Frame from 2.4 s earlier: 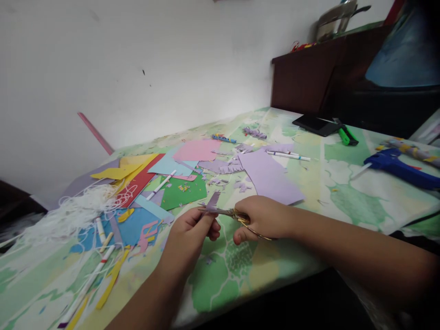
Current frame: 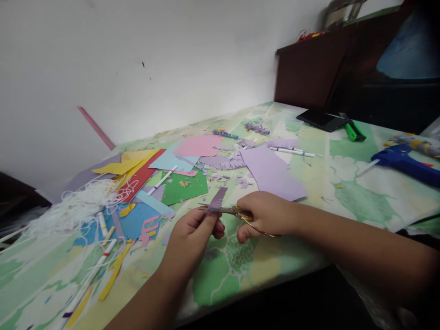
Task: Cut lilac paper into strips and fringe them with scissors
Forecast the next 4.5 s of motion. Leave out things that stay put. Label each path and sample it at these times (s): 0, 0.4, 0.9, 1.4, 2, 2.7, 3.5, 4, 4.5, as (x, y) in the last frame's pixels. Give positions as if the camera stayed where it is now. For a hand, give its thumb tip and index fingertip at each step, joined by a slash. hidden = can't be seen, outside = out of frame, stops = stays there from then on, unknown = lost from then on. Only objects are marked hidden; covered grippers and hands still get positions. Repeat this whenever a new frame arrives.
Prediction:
narrow fringed lilac paper strip: (217, 201) (218, 200) (218, 200) (219, 198) (219, 197) (212, 194) (220, 210) (214, 208) (216, 200)

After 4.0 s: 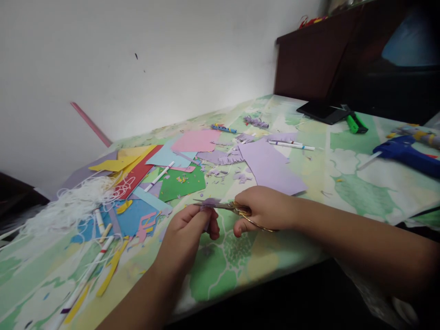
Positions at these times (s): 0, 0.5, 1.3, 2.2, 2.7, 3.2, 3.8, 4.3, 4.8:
narrow fringed lilac paper strip: (210, 204) (213, 195) (201, 186) (212, 194) (213, 194) (212, 185) (216, 185) (216, 184) (210, 183)
left hand: (211, 207)/(217, 221) (212, 212)/(219, 219) (205, 203)/(210, 211) (212, 207)/(217, 214) (215, 208)/(217, 216) (209, 204)/(214, 210) stops

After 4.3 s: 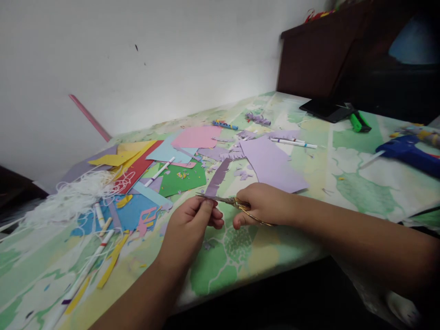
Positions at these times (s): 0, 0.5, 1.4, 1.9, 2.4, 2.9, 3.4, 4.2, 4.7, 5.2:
gold-handled scissors: (233, 202) (234, 201) (234, 199) (232, 200) (232, 200) (233, 200) (233, 200) (234, 200) (244, 192) (233, 126)
narrow fringed lilac paper strip: (217, 180) (212, 179) (218, 175) (215, 174) (208, 181) (210, 178) (212, 181) (203, 180) (220, 212) (230, 143)
left hand: (213, 199)/(218, 207) (213, 201)/(216, 208) (212, 202)/(217, 208) (215, 199)/(218, 208) (214, 199)/(219, 205) (213, 198)/(218, 205) (214, 199)/(220, 209) (205, 197)/(211, 205) (217, 216)/(225, 221) (223, 208)/(225, 211)
right hand: (231, 226)/(246, 213) (233, 228)/(246, 213) (232, 226)/(245, 212) (229, 227)/(244, 212) (230, 226)/(245, 211) (231, 228)/(245, 211) (231, 229)/(244, 212) (235, 223)/(245, 211) (233, 213)/(234, 203) (231, 139)/(234, 137)

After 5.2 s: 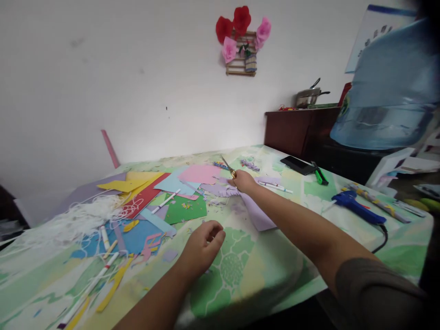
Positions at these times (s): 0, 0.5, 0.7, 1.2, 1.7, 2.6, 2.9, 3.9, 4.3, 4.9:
gold-handled scissors: (232, 171) (258, 189) (258, 188) (270, 181) (261, 189) (247, 180) (244, 178) (233, 212) stops
large lilac paper sheet: (258, 211) (258, 211) (261, 208) (255, 200) (225, 214) (194, 205) (203, 206) (202, 196) (205, 197) (202, 194)
curved fringed lilac paper strip: (220, 192) (220, 192) (220, 192) (220, 192) hidden hidden (238, 193) stops
left hand: (224, 232)/(224, 236) (226, 239)/(230, 239) (225, 237)/(228, 237) (223, 226)/(221, 220) (217, 220)/(219, 216) (190, 209)/(187, 205) (197, 209)/(196, 206) (199, 209)/(196, 205) (201, 210)/(199, 207) (201, 211)/(199, 207)
right hand: (230, 180)/(232, 179) (257, 198)/(263, 195) (260, 194)/(261, 191) (258, 186)/(259, 185) (242, 198)/(249, 199) unknown

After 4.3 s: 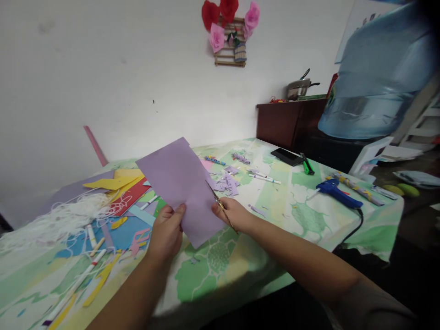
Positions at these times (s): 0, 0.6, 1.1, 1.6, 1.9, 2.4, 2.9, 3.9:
large lilac paper sheet: (184, 189) (180, 186) (180, 187) (181, 190) (182, 191) (180, 193) (185, 196) (200, 209)
left hand: (186, 204)/(185, 201) (186, 204)/(185, 201) (187, 204)/(185, 202) (186, 204)/(183, 201) (186, 205)/(182, 203) (183, 204)/(180, 201) (186, 207)/(184, 206) (194, 211)/(194, 207)

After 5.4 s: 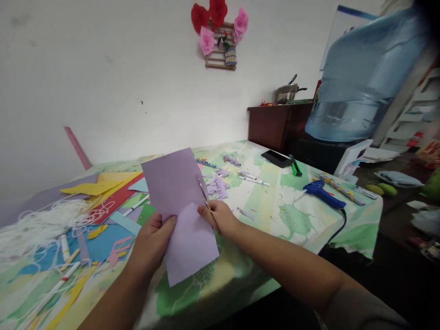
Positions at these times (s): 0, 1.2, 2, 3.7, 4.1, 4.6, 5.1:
gold-handled scissors: (207, 203) (212, 198) (218, 193) hidden (235, 192) (197, 199) hidden
large lilac paper sheet: (181, 213) (189, 228) (190, 238) (173, 219) (173, 224) (171, 188) (193, 203)
left hand: (179, 215)/(179, 210) (184, 225)/(187, 215) (188, 230)/(189, 226) (166, 213)/(166, 210) (164, 212)/(167, 214) (186, 234)/(189, 211) (177, 220)/(181, 220)
right hand: (199, 208)/(208, 219) (203, 203)/(209, 215) (211, 197)/(212, 208) unknown

